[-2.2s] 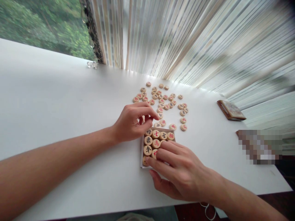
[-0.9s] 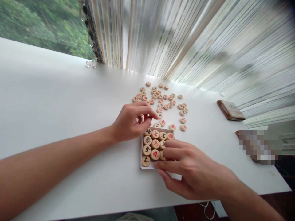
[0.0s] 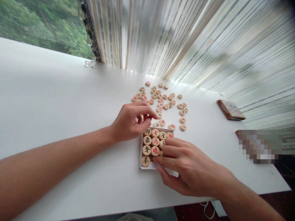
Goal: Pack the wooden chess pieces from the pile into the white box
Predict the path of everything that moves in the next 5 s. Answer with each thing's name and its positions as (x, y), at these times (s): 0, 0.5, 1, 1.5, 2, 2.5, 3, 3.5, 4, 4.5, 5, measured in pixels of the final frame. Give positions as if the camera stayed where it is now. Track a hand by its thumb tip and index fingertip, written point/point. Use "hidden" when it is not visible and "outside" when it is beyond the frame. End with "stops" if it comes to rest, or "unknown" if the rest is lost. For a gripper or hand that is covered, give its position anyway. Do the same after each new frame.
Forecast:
wooden chess piece with black 卒 character: (159, 115) (159, 115) (159, 115) (159, 115) (159, 115) (159, 115) (159, 115) (158, 116) (161, 106) (153, 103) (155, 102)
left hand: (148, 117)/(157, 121) (148, 118)/(157, 121) (149, 118)/(157, 121) (149, 116)/(157, 119) (139, 96)/(141, 100) (138, 98)/(138, 100) (140, 101)/(141, 102) (141, 102)/(143, 103) (149, 103)/(149, 104) (154, 105)/(153, 103) (156, 107)/(155, 104)
right hand: (158, 166)/(157, 169) (157, 168)/(156, 170) (160, 160)/(155, 158) (172, 134)/(168, 138) (183, 107)/(179, 107) (185, 103)/(181, 106) (173, 108)/(172, 111) (157, 115)/(161, 116) (160, 107)/(157, 103) (154, 106)/(153, 102) (153, 107)/(155, 103)

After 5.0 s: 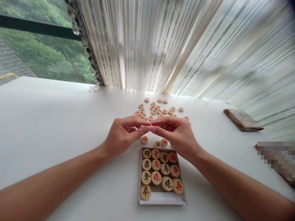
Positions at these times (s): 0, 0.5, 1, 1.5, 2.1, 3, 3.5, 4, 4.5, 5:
left hand: (153, 129)/(152, 126) (151, 127)/(151, 121) (155, 133)/(153, 122) (153, 137)/(156, 128) (152, 134)/(155, 125) (156, 133)/(153, 124) (154, 133)/(153, 125) (152, 129)/(151, 123) stops
right hand: (149, 130)/(151, 125) (152, 125)/(149, 120) (148, 130)/(148, 122) (148, 136)/(152, 131) (149, 136)/(150, 126) (151, 128)/(148, 123) (149, 138)/(151, 126) (150, 135)/(153, 122) (150, 132)/(153, 126) (151, 133)/(152, 119)

